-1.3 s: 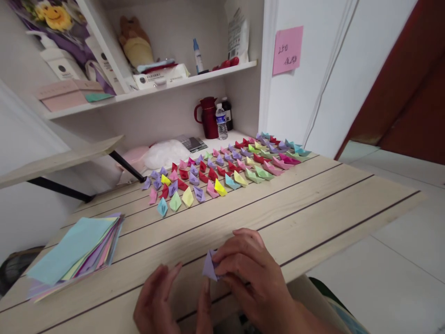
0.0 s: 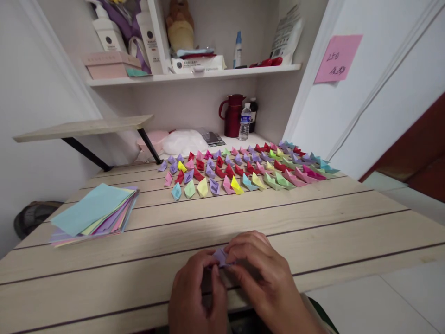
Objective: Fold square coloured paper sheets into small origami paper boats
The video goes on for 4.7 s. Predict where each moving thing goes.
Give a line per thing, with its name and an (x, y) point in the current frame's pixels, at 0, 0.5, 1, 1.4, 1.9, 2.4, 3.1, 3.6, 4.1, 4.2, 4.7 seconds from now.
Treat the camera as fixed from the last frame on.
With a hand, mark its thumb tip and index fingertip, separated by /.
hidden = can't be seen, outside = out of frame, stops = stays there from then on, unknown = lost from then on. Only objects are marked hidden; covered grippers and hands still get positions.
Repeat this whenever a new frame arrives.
purple origami paper boat: (221, 257) (224, 267) (218, 263) (219, 260) (220, 261) (220, 260) (224, 257) (226, 257) (228, 259) (229, 258) (231, 260)
left hand: (213, 269)/(218, 262) (217, 273)/(223, 262) (209, 273)/(210, 255) (213, 272)/(218, 271) (213, 272)/(220, 267) (213, 273)/(222, 267) (212, 272)/(219, 262) stops
right hand: (234, 261)/(226, 265) (231, 259)/(232, 264) (237, 265)/(227, 273) (236, 263)/(226, 272) (232, 267)/(226, 276) (227, 271)/(224, 270) (231, 261)/(224, 250) (236, 265)/(224, 243) (239, 267)/(221, 244) (238, 267)/(220, 245) (229, 268)/(217, 245)

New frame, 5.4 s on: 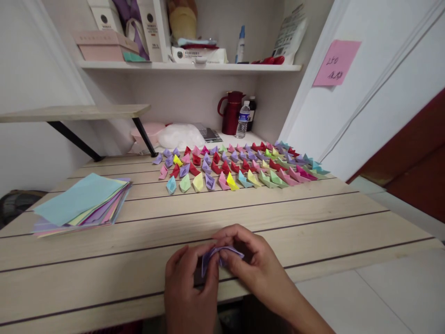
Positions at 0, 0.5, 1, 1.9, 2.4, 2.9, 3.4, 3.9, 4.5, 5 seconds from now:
purple origami paper boat: (221, 253) (211, 254) (213, 261) (209, 268) (209, 266) (213, 272) (220, 269) (224, 265) (225, 267) (228, 270)
left hand: (212, 255)/(205, 248) (211, 250)/(208, 256) (205, 252)/(213, 260) (201, 278)/(203, 278) (208, 274)/(200, 272) (201, 286)/(207, 287) (207, 284)/(214, 281) (211, 274)/(212, 277) (207, 276)/(212, 278) (211, 277)/(214, 281)
right hand: (221, 253)/(214, 240) (227, 265)/(215, 257) (216, 268)/(219, 273) (216, 270)/(216, 280) (216, 268)/(220, 276) (227, 272)/(222, 279) (230, 270)/(224, 278) (230, 271)/(229, 272) (236, 272)/(230, 271) (232, 272)/(233, 279)

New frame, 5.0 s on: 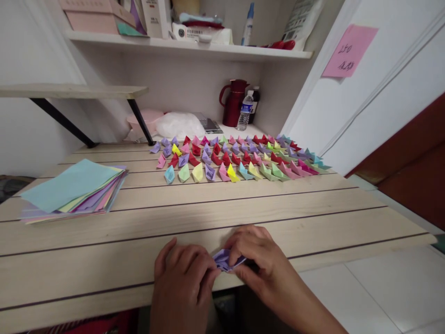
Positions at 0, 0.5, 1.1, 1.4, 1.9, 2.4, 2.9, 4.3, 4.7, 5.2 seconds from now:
purple origami paper boat: (227, 260) (227, 258) (224, 257) (226, 258) (228, 256) (227, 255) (227, 255) (234, 235) (232, 234) (231, 232)
left hand: (209, 266)/(213, 271) (211, 264)/(213, 264) (207, 267)/(206, 256) (206, 268)/(213, 263) (209, 268)/(218, 264) (212, 262)/(217, 262) (215, 260)/(214, 262) (229, 227)/(225, 246) (232, 234)/(227, 256) (226, 229)/(222, 253)
right hand: (231, 262)/(233, 269) (231, 260)/(234, 263) (237, 258)/(227, 246) (237, 260)/(227, 257) (238, 259)/(231, 256) (234, 258)/(226, 246) (235, 254)/(225, 233) (240, 233)/(244, 215) (240, 234)/(244, 217) (236, 239)/(239, 206)

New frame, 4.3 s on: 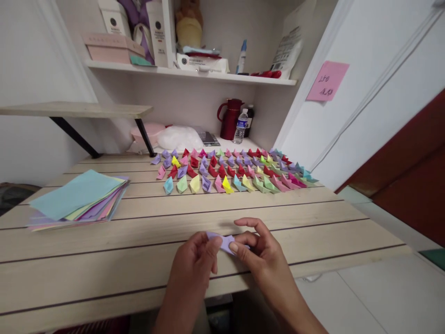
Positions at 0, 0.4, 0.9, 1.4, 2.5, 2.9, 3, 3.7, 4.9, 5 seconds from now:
purple origami paper boat: (226, 243) (225, 242) (223, 240) (225, 246) (237, 258) (238, 267) (239, 268) (217, 275) (224, 272) (223, 273)
left hand: (221, 236)/(218, 253) (224, 242)/(219, 263) (218, 237)/(215, 260) (223, 241)/(216, 267) (216, 255)/(211, 242) (228, 250)/(227, 260) (232, 254)/(229, 260) (203, 272)/(198, 276) (203, 295)/(218, 271) (203, 295)/(218, 271)
right hand: (231, 242)/(236, 225) (231, 242)/(236, 227) (227, 247)/(231, 217) (224, 254)/(234, 261) (233, 242)/(226, 221) (231, 254)/(222, 226) (231, 254)/(221, 228) (219, 260)/(219, 269) (230, 275)/(229, 269) (230, 275)/(232, 270)

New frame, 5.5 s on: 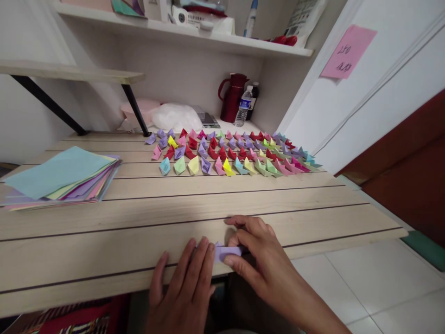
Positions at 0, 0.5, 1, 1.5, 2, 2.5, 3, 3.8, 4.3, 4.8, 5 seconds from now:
purple origami paper boat: (222, 252) (219, 252) (215, 253) (218, 253) (218, 247) (215, 249) (218, 273) (222, 196) (205, 215) (194, 195) (190, 192)
left hand: (201, 276)/(215, 249) (198, 282)/(216, 251) (190, 291)/(224, 257) (191, 290)/(224, 256) (191, 290)/(211, 259) (184, 296)/(212, 256) unknown
right hand: (228, 254)/(231, 255) (229, 246)/(231, 254) (234, 249)/(226, 241) (248, 287)/(228, 262) (238, 280)/(214, 259) (242, 276)/(223, 257) (241, 278)/(224, 271) (227, 197)/(224, 191) (212, 213)/(207, 203) (225, 190)/(210, 199) (223, 195)/(210, 197)

